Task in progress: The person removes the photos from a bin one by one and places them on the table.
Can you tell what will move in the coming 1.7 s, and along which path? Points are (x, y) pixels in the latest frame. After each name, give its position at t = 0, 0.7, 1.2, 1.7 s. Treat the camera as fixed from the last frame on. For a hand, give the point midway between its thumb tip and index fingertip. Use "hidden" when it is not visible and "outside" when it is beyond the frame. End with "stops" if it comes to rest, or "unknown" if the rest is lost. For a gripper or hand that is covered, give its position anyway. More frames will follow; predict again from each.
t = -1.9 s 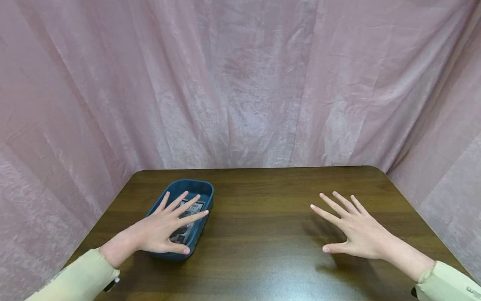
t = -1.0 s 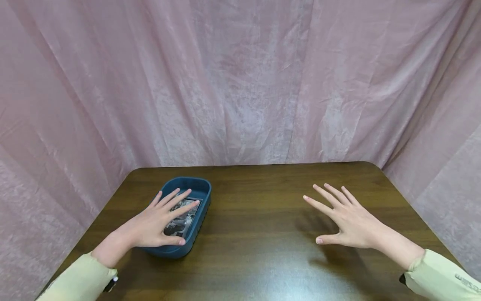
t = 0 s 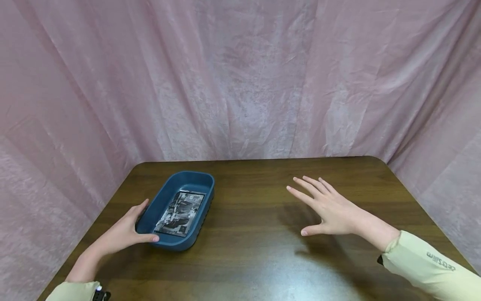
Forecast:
blue plastic bin: (177, 210) (171, 206) (165, 207) (174, 205)
black-and-white street scene photo: (180, 213) (171, 210) (162, 211) (171, 209)

